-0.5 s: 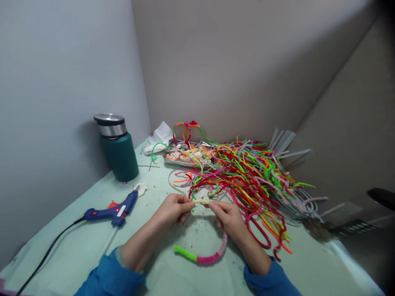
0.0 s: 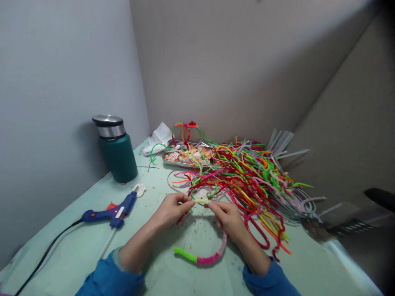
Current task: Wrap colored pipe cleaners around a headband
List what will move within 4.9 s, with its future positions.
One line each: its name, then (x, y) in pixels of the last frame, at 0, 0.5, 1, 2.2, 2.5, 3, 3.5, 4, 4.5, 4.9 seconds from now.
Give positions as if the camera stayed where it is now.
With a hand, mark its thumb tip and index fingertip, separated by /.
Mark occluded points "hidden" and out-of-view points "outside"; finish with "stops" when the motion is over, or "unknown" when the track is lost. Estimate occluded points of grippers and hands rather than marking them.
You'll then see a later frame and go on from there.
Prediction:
headband wrapped in colored pipe cleaners: (224, 240) (224, 242) (220, 228) (222, 213) (219, 203) (215, 192) (214, 179) (153, 166) (221, 219) (225, 234)
left hand: (197, 201)/(191, 208) (195, 206)/(189, 210) (191, 196)/(188, 201) (188, 195)/(188, 197) (185, 192)/(185, 195) (182, 189)/(181, 192) (180, 184)/(181, 187) (174, 181)/(177, 186) (188, 197)/(185, 207) (193, 206)/(191, 209)
right hand: (210, 203)/(204, 208) (209, 205)/(202, 210) (212, 200)/(205, 207) (218, 196)/(212, 196) (219, 194)/(213, 191) (214, 198)/(210, 197) (215, 199)/(211, 197) (197, 188)/(196, 189) (216, 184)/(210, 190) (210, 201)/(207, 207)

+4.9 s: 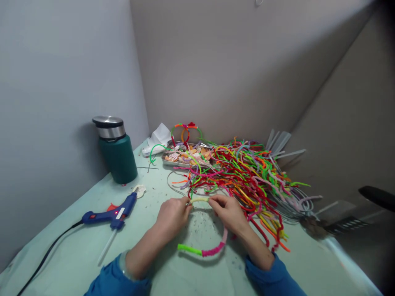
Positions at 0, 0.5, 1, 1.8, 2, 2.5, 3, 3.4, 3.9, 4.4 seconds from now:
headband wrapped in colored pipe cleaners: (225, 234) (222, 236) (265, 261) outside outside outside (234, 266) (220, 223) (222, 222) (229, 240)
black smartphone: hidden hidden outside (20, 258) (72, 260) (273, 268) (330, 280) stops
left hand: (193, 206)/(191, 209) (190, 207)/(189, 213) (195, 235)/(197, 252) (149, 283)/outside (156, 289)/outside (186, 252)/(180, 267) (187, 223)/(182, 236) (183, 193)/(182, 197) (189, 199)/(189, 210) (189, 211)/(189, 219)
right hand: (211, 200)/(208, 207) (208, 203)/(205, 208) (174, 215)/(172, 217) (88, 217)/(79, 223) unknown

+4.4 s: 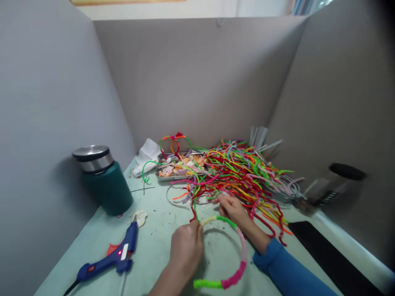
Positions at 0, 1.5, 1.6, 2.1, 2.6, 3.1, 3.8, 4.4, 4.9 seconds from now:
headband wrapped in colored pipe cleaners: (243, 244) (237, 235) (241, 239) (247, 251) (248, 264) (250, 266) (238, 248) (239, 250) (247, 266)
green pipe cleaner: hidden (210, 168) (218, 179) (214, 187) (210, 189) (177, 190) stops
red pipe cleaner: hidden hidden hidden hidden hidden (233, 177) (237, 162) (246, 137) (173, 188)
left hand: (199, 226)/(200, 234) (203, 223)/(206, 219) (206, 226)/(209, 222) (210, 225)/(212, 229) (212, 226)/(208, 238) (214, 228)/(212, 238) (205, 219)/(204, 229) (207, 221)/(207, 229) (211, 229)/(210, 238)
right hand: (219, 196)/(214, 205) (211, 174)/(209, 176) (219, 189)/(217, 190) (214, 202)/(215, 208) (209, 200)/(211, 208) (238, 181)/(236, 180) (241, 161)/(239, 168) (239, 167)/(236, 172) (190, 188)/(191, 191)

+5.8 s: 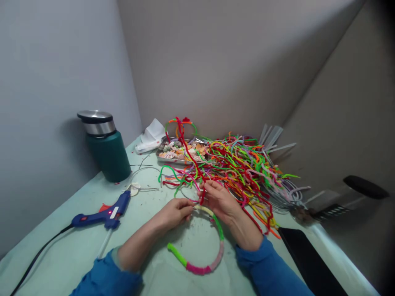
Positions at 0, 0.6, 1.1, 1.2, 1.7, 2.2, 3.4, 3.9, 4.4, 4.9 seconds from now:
headband wrapped in colored pipe cleaners: (222, 247) (221, 250) (222, 252) (223, 255) (221, 261) (218, 264) (217, 246) (213, 244) stops
red pipe cleaner: (191, 156) (186, 167) (191, 165) (193, 168) (199, 175) (199, 177) (202, 177) (199, 181) stops
left hand: (196, 209)/(195, 214) (198, 207)/(190, 214) (201, 212)/(194, 216) (200, 212)/(194, 217) (199, 214)/(195, 218) (201, 212)/(194, 218) (193, 205)/(195, 202) (190, 202)/(192, 204) (189, 205)/(189, 206) (189, 211)/(192, 207)
right hand: (206, 185)/(205, 186) (199, 191)/(200, 193) (198, 191)/(200, 194) (197, 191)/(199, 194) (198, 190)/(201, 193) (196, 193)/(200, 196) (195, 194)/(201, 197) (196, 196)/(198, 199) (194, 205)/(190, 205) (196, 204)/(193, 205)

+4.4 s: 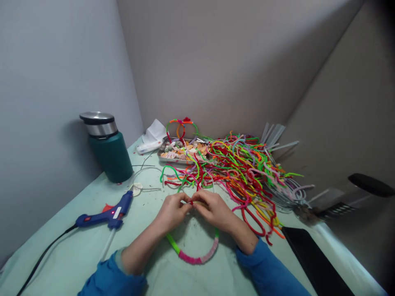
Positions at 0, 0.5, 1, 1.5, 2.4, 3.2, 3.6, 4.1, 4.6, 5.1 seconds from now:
red pipe cleaner: (199, 182) (202, 182) (202, 182) (201, 183) (205, 181) (210, 179) (211, 179) (206, 177) stops

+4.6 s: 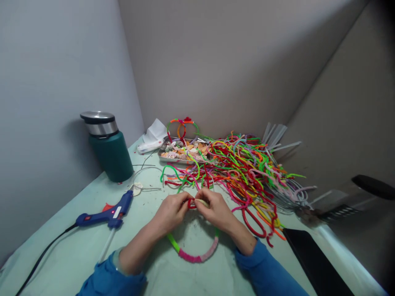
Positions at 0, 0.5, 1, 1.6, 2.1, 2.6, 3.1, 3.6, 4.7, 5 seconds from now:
headband wrapped in colored pipe cleaners: (215, 243) (214, 244) (211, 242) (210, 242) (206, 241) (212, 243) (214, 241) (215, 243) stops
red pipe cleaner: (206, 178) (205, 177) (201, 181) (206, 192) (216, 194) (203, 181) (198, 174) (202, 178) stops
left hand: (187, 203)/(192, 206) (188, 201)/(190, 207) (187, 200)/(189, 207) (189, 201)/(187, 206) (185, 197)/(183, 204) (189, 199)/(186, 208) (189, 197)/(187, 204) (191, 198)/(187, 206) (190, 203)/(187, 203) (192, 202)/(188, 203)
right hand: (197, 201)/(198, 203) (197, 203)/(195, 203) (195, 204)/(196, 209) (201, 195)/(200, 196) (209, 193)/(200, 188) (210, 186)/(204, 178) (197, 201)/(195, 201) (197, 200)/(195, 204) (196, 205)/(195, 207) (197, 204)/(197, 208)

